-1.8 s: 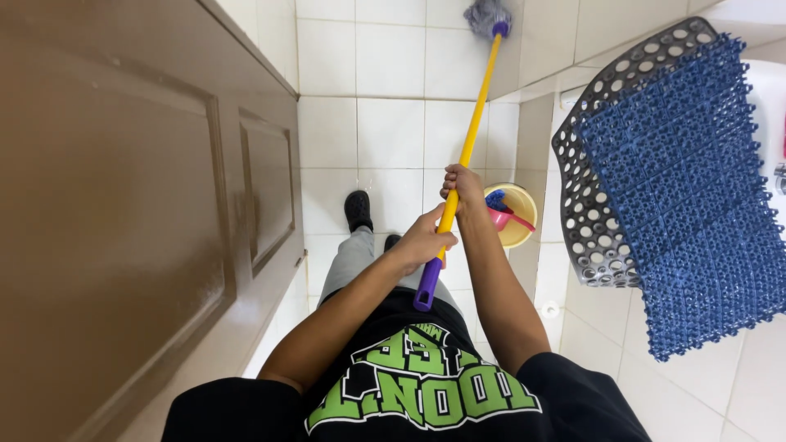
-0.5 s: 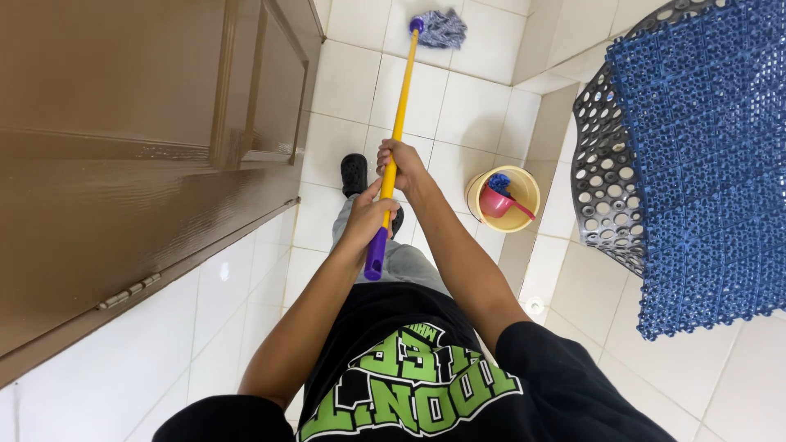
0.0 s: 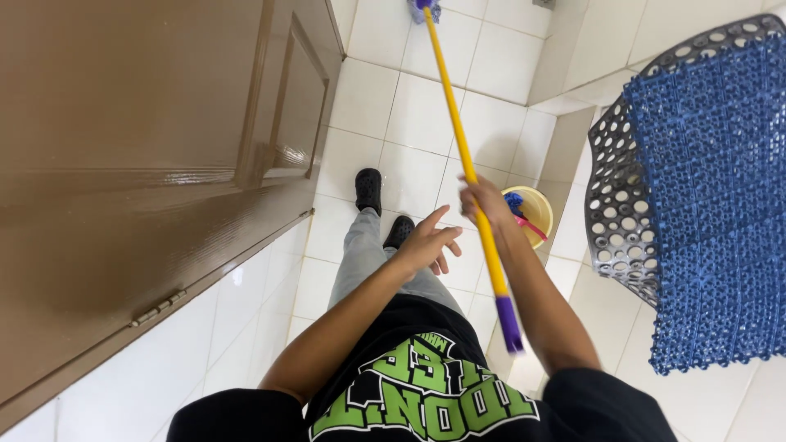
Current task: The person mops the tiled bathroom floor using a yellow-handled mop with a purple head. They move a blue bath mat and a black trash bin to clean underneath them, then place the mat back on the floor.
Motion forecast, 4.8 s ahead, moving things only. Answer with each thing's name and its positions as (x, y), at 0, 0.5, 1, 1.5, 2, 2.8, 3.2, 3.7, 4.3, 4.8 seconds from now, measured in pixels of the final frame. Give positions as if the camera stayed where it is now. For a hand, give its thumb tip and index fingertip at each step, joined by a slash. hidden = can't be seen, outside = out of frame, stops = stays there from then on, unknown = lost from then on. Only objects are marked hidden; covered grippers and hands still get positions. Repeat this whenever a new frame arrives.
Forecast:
yellow-handled mop with purple head: (459, 133) (457, 150) (406, 41) (430, 44) (425, 45) outside outside outside outside outside
left hand: (457, 228)/(444, 204) (416, 194)/(409, 190) (370, 131)/(368, 133) (434, 93)/(431, 107) (446, 91)/(436, 90) (444, 6)/(440, 10) outside (498, 42)/(487, 39) (497, 16)/(486, 16) (462, 31)/(455, 29)
right hand: (466, 189)/(460, 178) (498, 242)/(492, 225) (415, 98)/(411, 88) (456, 150)/(451, 136) (456, 111)/(448, 102) (465, 42)/(457, 47) (456, 31)/(449, 30) (479, 90)/(477, 86) (477, 134)/(475, 121) (458, 67)/(456, 63)

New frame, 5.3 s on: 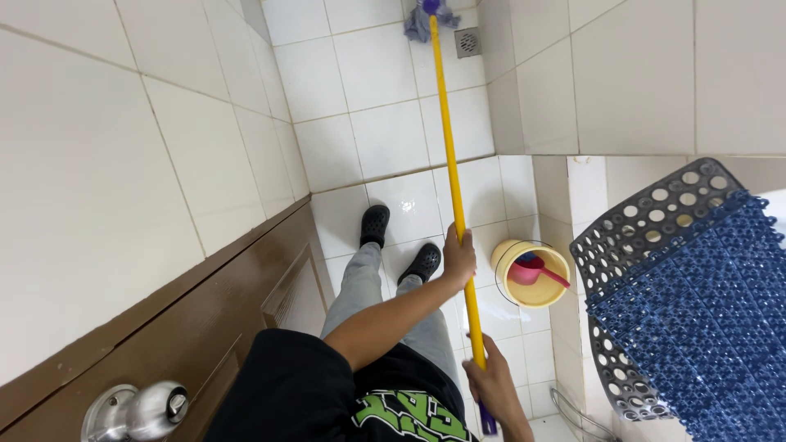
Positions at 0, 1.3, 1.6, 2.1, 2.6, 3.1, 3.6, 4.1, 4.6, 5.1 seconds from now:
yellow-handled mop with purple head: (452, 166) (483, 147) (487, 171) (494, 125) (486, 183) (442, 196) (465, 205) (483, 253) (484, 212) (486, 264)
left hand: (469, 230)/(466, 227) (487, 202)/(478, 197) (493, 232)/(487, 228) (498, 161)/(490, 162) (491, 229)/(483, 231) (461, 250)/(461, 262) (474, 241)/(472, 250) (497, 314)/(491, 319) (480, 257)/(475, 256) (499, 315)/(492, 319)
right hand: (465, 362)/(468, 335) (469, 310)/(472, 289) (471, 361)/(474, 335) (475, 280)/(477, 256) (474, 357)/(478, 332) (485, 414)/(491, 379) (488, 387)/(496, 357) outside/(494, 438) (466, 377)/(477, 350) outside

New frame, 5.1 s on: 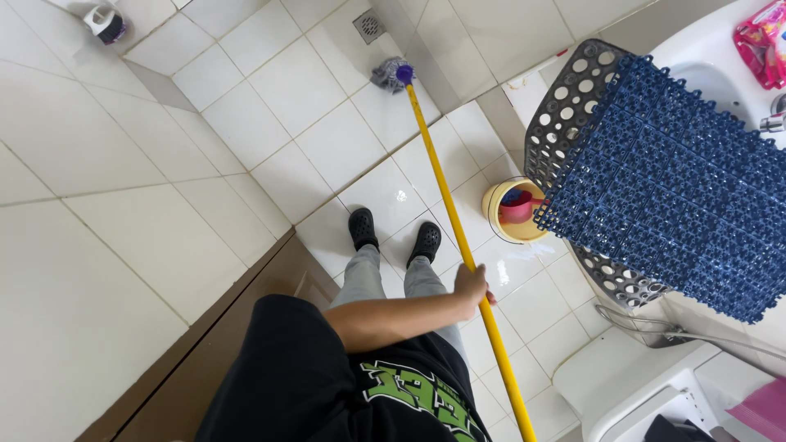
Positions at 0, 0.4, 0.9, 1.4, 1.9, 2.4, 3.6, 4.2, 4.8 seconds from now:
yellow-handled mop with purple head: (456, 223) (447, 213) (432, 140) (442, 131) (407, 75) outside outside outside outside
left hand: (482, 265)/(479, 271) (464, 237)/(462, 243) (446, 184)/(439, 173) (464, 176)/(459, 159) (461, 136)/(444, 139) outside outside outside outside
right hand: (512, 429)/(518, 395) (497, 412)/(503, 380) (487, 291)/(486, 265) (530, 309)/(526, 276) (504, 225)/(499, 201) (448, 91)/(442, 77) (258, 5)/outside outside outside

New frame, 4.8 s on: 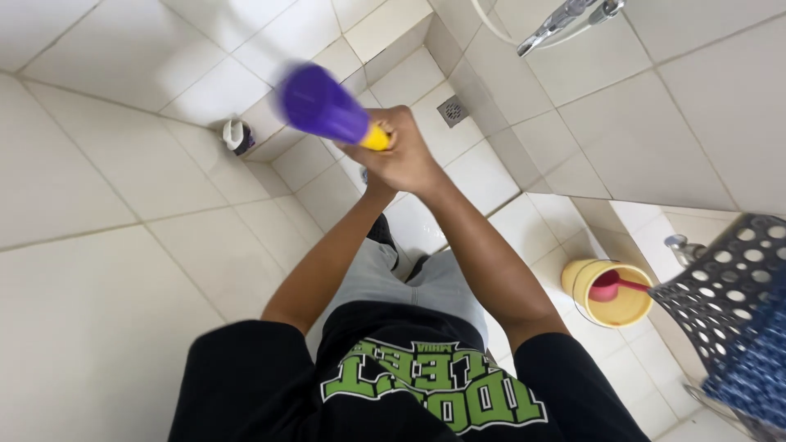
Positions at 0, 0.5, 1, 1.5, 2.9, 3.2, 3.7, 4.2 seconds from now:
yellow-handled mop with purple head: (378, 141) (445, 95) (457, 106) (454, 120) (472, 111) (471, 112) (471, 111) (472, 101)
left hand: (410, 142)/(408, 126) (471, 85)/(456, 93) (472, 102)/(462, 114) (469, 114)/(458, 123) (467, 115)/(455, 129) (466, 115)/(453, 129) (472, 115)/(457, 125) (471, 106)/(456, 122)

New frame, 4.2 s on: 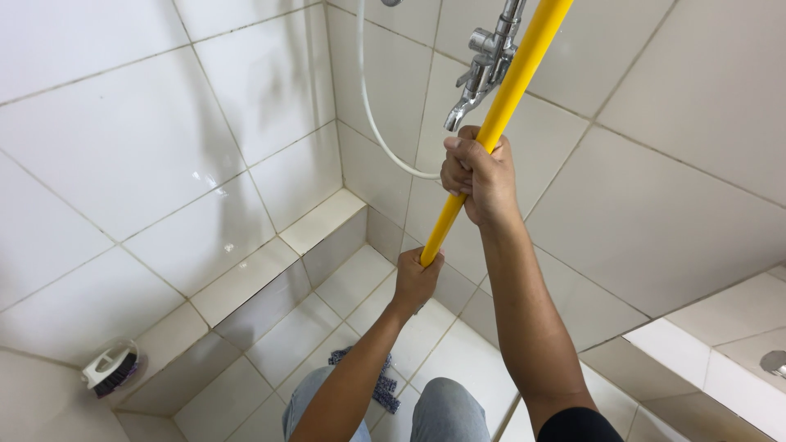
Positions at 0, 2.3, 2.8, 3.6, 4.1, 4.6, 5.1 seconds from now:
yellow-handled mop with purple head: (445, 223) (627, 276) (688, 367) (624, 139) (436, 179) (387, 176) (365, 151)
left hand: (444, 250)/(432, 274) (622, 258)/(612, 275) (708, 388)/(693, 394) (572, 228)/(556, 230) (443, 266)/(435, 271) (417, 275)/(411, 276) (407, 260)/(395, 262)

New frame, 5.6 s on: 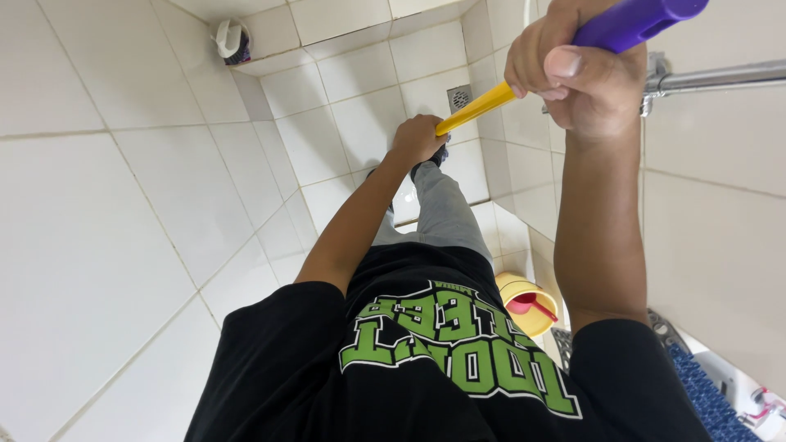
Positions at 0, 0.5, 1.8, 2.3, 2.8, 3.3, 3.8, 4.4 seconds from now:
yellow-handled mop with purple head: (445, 126) (445, 113) (554, 274) (601, 356) outside (551, 7) outside outside
left hand: (447, 136)/(443, 130) (445, 135)/(443, 130) (523, 230)/(510, 226) (555, 252)/(541, 251) (475, 169)/(473, 166) outside/(492, 10) outside (541, 220)/(547, 196)

